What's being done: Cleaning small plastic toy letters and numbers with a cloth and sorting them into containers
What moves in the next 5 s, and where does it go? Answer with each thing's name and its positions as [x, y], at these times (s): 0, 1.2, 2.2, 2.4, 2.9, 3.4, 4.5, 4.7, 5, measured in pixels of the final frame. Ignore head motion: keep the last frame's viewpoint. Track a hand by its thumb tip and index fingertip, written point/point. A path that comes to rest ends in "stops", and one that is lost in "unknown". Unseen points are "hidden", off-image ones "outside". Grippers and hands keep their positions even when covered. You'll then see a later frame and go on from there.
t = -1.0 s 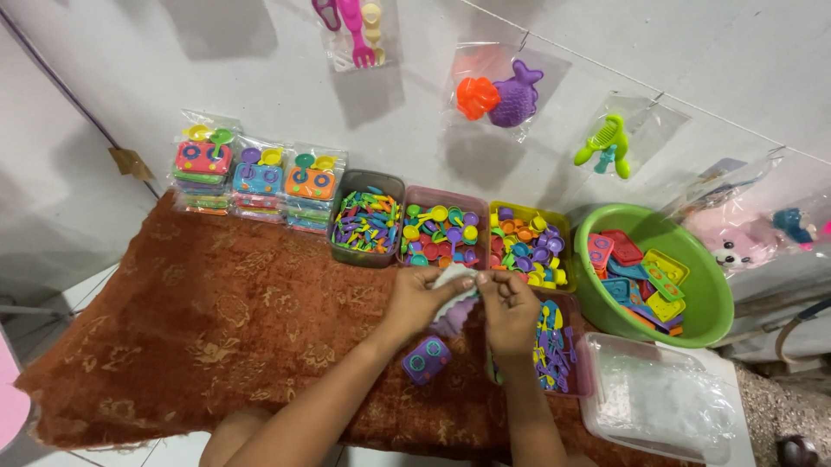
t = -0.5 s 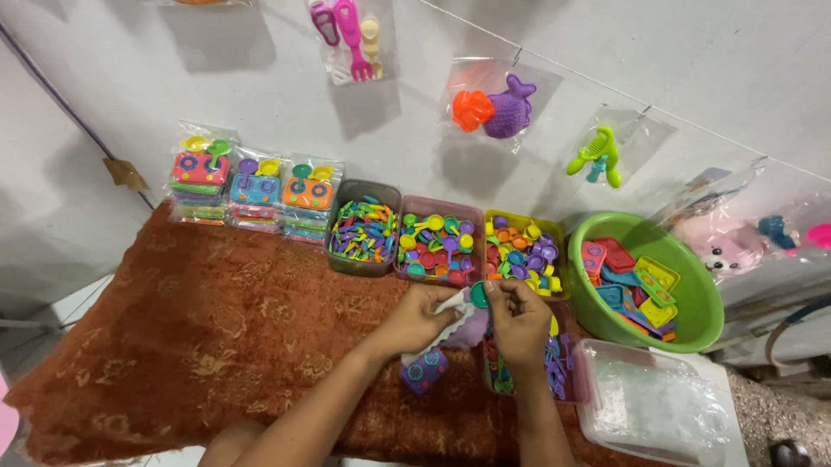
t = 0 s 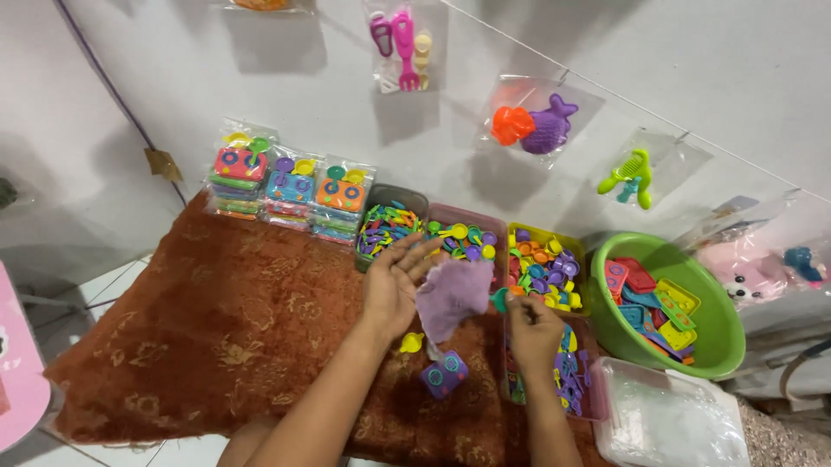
purple cloth: [453, 293] [397, 289] [384, 246] [415, 266] [456, 279] [465, 281] [463, 286] [463, 295] [463, 298]
small green toy pan: [501, 301] [440, 336] stops
left hand: [405, 252]/[421, 237] [387, 303]/[378, 296] [382, 240]/[382, 258] [414, 249]/[413, 271] [458, 286]/[462, 286] [465, 283]/[462, 296] [460, 273]/[466, 292] stops
right hand: [511, 296]/[509, 302] [450, 298]/[450, 292] [421, 220]/[423, 218] [461, 240]/[461, 232] [479, 301]/[481, 288] [481, 310]/[477, 297] [470, 300]/[465, 302] stops

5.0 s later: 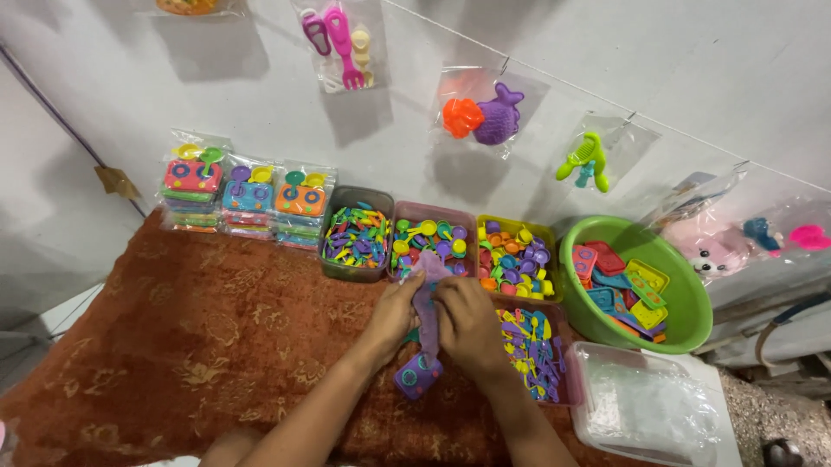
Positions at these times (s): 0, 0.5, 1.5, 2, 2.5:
small blue toy utensils: [432, 291] [444, 278] [425, 299] [422, 294] [430, 286]

